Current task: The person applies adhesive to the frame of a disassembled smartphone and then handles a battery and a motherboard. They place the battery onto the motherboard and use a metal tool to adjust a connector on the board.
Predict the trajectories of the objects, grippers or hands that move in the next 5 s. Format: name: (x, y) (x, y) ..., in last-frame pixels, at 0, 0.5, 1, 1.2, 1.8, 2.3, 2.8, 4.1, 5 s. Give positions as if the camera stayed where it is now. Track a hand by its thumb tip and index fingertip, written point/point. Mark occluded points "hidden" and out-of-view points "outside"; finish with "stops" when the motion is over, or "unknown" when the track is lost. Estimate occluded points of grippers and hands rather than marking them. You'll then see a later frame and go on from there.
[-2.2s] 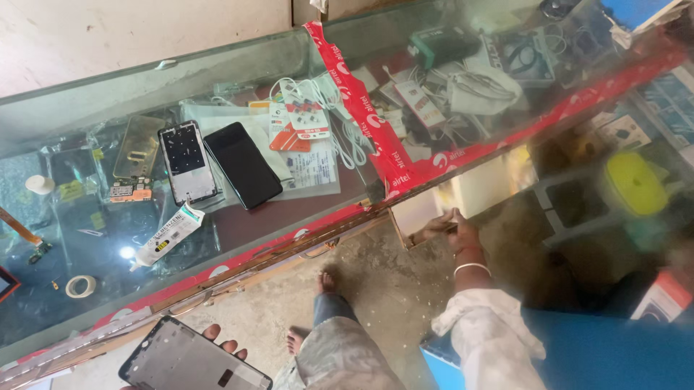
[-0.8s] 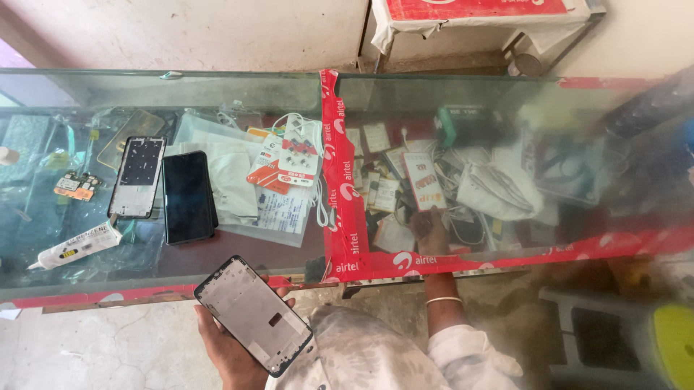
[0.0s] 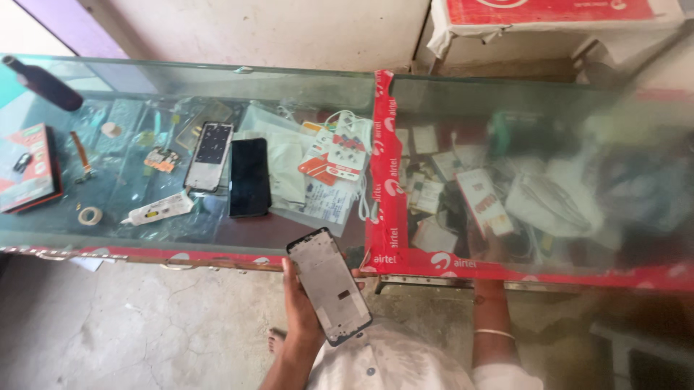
grey phone mid-frame with black rim: (329, 286) (311, 278) (266, 275) (209, 272) (94, 217) (81, 213) (71, 242) (44, 249) (39, 245)
white and red JJP display box: (485, 203) (512, 309) (527, 293) (446, 255) (341, 203) (289, 210) stops
left hand: (282, 262)/(332, 250) (263, 257)/(320, 246) (209, 259)/(264, 233) (147, 262)/(204, 230) (45, 202)/(106, 188) (41, 192)/(94, 183) (44, 231)/(61, 223) (7, 230)/(64, 202) (4, 225)/(66, 198)
right hand: (490, 230)/(489, 221) (537, 287)/(531, 279) (521, 243)/(511, 235) (468, 218)/(460, 213) (354, 174)/(370, 174) (239, 191)/(257, 181) (150, 176)/(163, 157) (181, 187)/(196, 170) (179, 183)/(193, 167)

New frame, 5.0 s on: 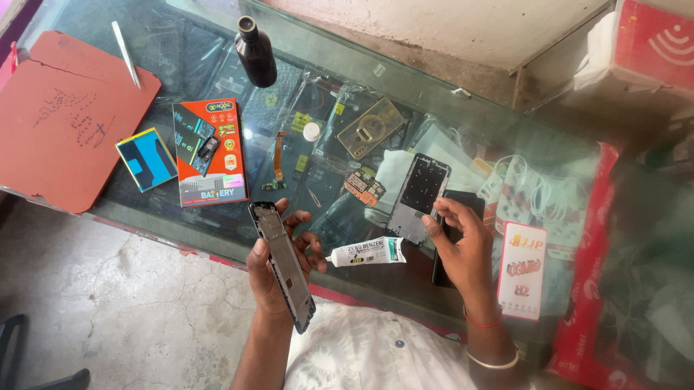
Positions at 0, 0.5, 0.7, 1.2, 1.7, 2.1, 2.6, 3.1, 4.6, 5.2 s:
grey phone mid-frame with black rim: (282, 266) (279, 266) (280, 265) (289, 264) (295, 261) (297, 259) (351, 214) (375, 204) (342, 197) (342, 197)
phone motherboard: (364, 187) (364, 187) (364, 187) (364, 187) (364, 186) (371, 188) (479, 221) (453, 232) (320, 185) (320, 185)
small black phone part: (207, 147) (207, 147) (207, 147) (207, 147) (207, 147) (207, 147) (207, 147) (207, 147) (264, 190) hidden
left hand: (260, 244)/(285, 200) (247, 242)/(288, 197) (246, 244)/(290, 198) (257, 242)/(300, 198) (262, 237)/(307, 196) (265, 234)/(310, 193) (349, 201)/(319, 171) (375, 207)/(341, 174) (251, 194)/(194, 156) (249, 194)/(195, 165)
right hand: (426, 219)/(439, 201) (427, 222)/(440, 204) (430, 223)/(442, 206) (376, 211)/(395, 181) (365, 206)/(385, 164) (372, 210)/(399, 167) (492, 245)/(475, 212) (460, 262)/(475, 225) (271, 187)/(274, 173) (257, 161)/(261, 168)

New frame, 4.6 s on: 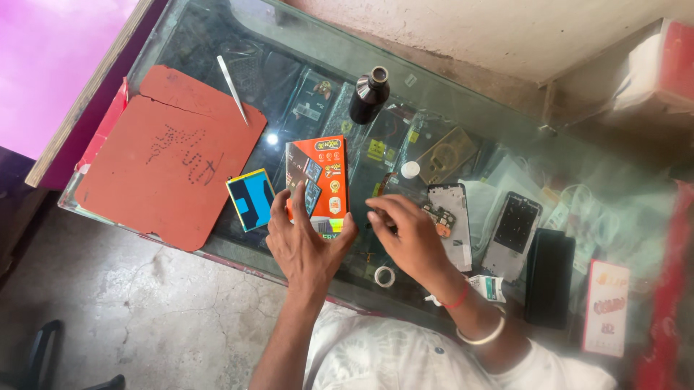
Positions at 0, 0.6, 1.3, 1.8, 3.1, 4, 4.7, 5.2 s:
white and red JJP display box: (606, 309) (606, 309) (606, 309) (606, 309) (584, 307) (516, 329) (351, 205) (265, 226)
phone motherboard: (439, 220) (439, 220) (439, 220) (439, 220) (439, 220) (390, 213) (187, 163) (155, 158)
yellow-edged phone battery: (252, 199) (252, 199) (255, 192) (216, 199) (255, 207) (267, 184) stops
orange battery box: (317, 185) (326, 187) (312, 186) (509, 234) (614, 227) stops
small black phone part: (375, 220) hidden hidden (389, 216) stops
left hand: (348, 220)/(299, 183) (351, 222)/(304, 193) (277, 193)/(223, 177) (227, 209)/(217, 204) (248, 203)/(251, 197) (423, 244)/(425, 187) (189, 168)/(193, 141) (208, 174)/(202, 161)
right hand: (373, 215)/(373, 201) (360, 190)/(357, 195) (336, 193)/(345, 179) (558, 251)/(575, 234) (568, 305)/(609, 295) (504, 338)/(521, 330) (357, 220)/(361, 203) (283, 238)/(284, 213)

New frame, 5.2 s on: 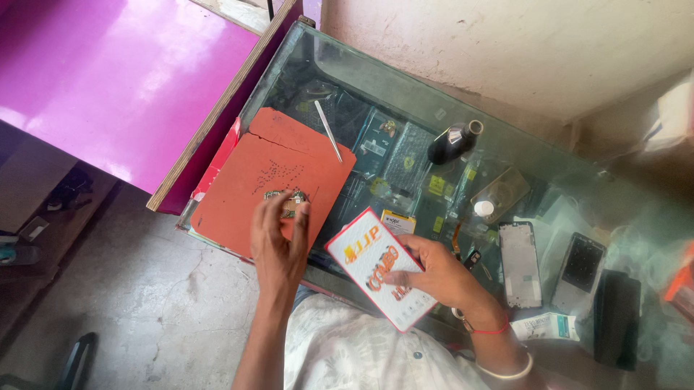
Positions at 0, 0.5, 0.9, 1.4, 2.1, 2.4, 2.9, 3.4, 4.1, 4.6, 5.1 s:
white and red JJP display box: (381, 269) (349, 279) (451, 251) (353, 245) (348, 237) stops
replacement display with orange flex cable: hidden hidden (296, 259) (270, 250) (391, 270) (377, 266) (368, 249) (363, 243) (383, 241) (368, 243) (365, 245)
phone motherboard: (285, 203) (279, 203) (279, 203) (279, 203) (279, 203) (279, 203) (279, 203) (279, 203) (288, 199) (272, 202) (258, 208)
left hand: (312, 213)/(300, 199) (324, 255)/(338, 256) (259, 258)/(261, 252) (227, 253)/(232, 244) (354, 250)/(369, 242) (303, 235)/(337, 245) (292, 230)/(303, 222) (287, 221)/(286, 197) (274, 215)/(279, 192) (280, 228)/(275, 191) (279, 229)/(258, 208)
right hand: (384, 277)/(377, 252) (376, 308)/(338, 251) (489, 296)/(475, 200) (356, 286)/(373, 220) (355, 306)/(360, 247) (374, 297)/(377, 224) (366, 283)/(375, 220) (322, 259)/(334, 211) (304, 229)/(302, 220) (291, 236)/(293, 226) (287, 231)/(288, 223)

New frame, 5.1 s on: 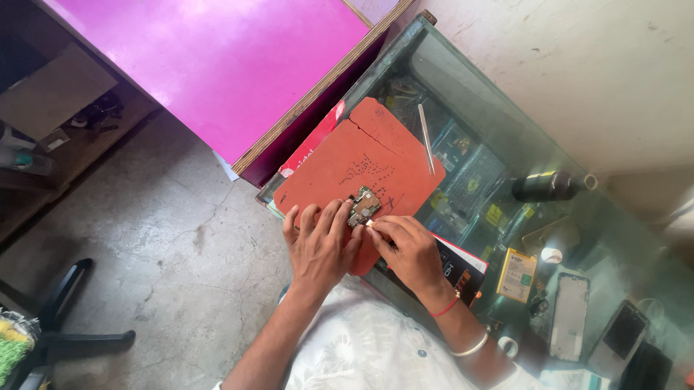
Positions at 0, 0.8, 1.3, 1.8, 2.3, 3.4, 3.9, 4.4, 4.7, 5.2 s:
replacement display with orange flex cable: (453, 271) (454, 269) (454, 267) (463, 271) (458, 267) (446, 260) (442, 271) (445, 278) (445, 275) (439, 274)
phone motherboard: (363, 206) (368, 209) (369, 210) (380, 210) (379, 210) (382, 207) (378, 205) stops
left hand: (358, 226)/(347, 200) (362, 237)/(347, 206) (363, 236)/(346, 206) (363, 236)/(351, 206) (362, 236)/(351, 206) (372, 240)/(365, 213) (367, 230)/(357, 208) (364, 228)/(355, 208) stops
right hand: (370, 232)/(375, 225) (372, 237)/(372, 223) (372, 239)/(372, 222) (381, 238)/(382, 223) (383, 237)/(385, 222) (436, 293)/(466, 238) (437, 297)/(461, 249) (440, 306)/(465, 262) (443, 303)/(463, 261) (431, 299)/(458, 252)

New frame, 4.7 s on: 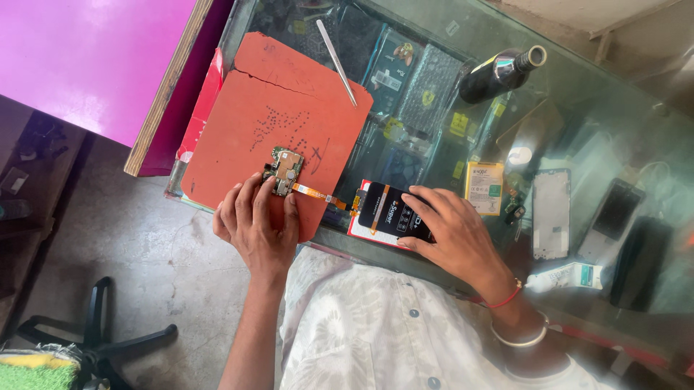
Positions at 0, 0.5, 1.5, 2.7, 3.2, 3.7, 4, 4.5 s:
replacement display with orange flex cable: (399, 214) (389, 216) (377, 234) stops
phone motherboard: (283, 171) (283, 170) (274, 170) (265, 169) stops
yellow-edged phone battery: (484, 187) (484, 187) (478, 183) (326, 150) (325, 165) (315, 175) (310, 177) (306, 180)
left hand: (291, 196)/(271, 179) (289, 197)/(270, 180) (285, 200)/(277, 181) (272, 194)/(246, 177) (272, 194)/(244, 177) (273, 194)/(246, 178) (276, 195)/(247, 178) (273, 197)/(242, 181)
right hand: (400, 246)/(410, 195) (385, 246)/(395, 190) (456, 197)/(497, 178) (331, 148)/(324, 126) (326, 161)/(323, 134) (315, 202)/(316, 145) (314, 201)/(306, 150) (312, 204)/(292, 152)

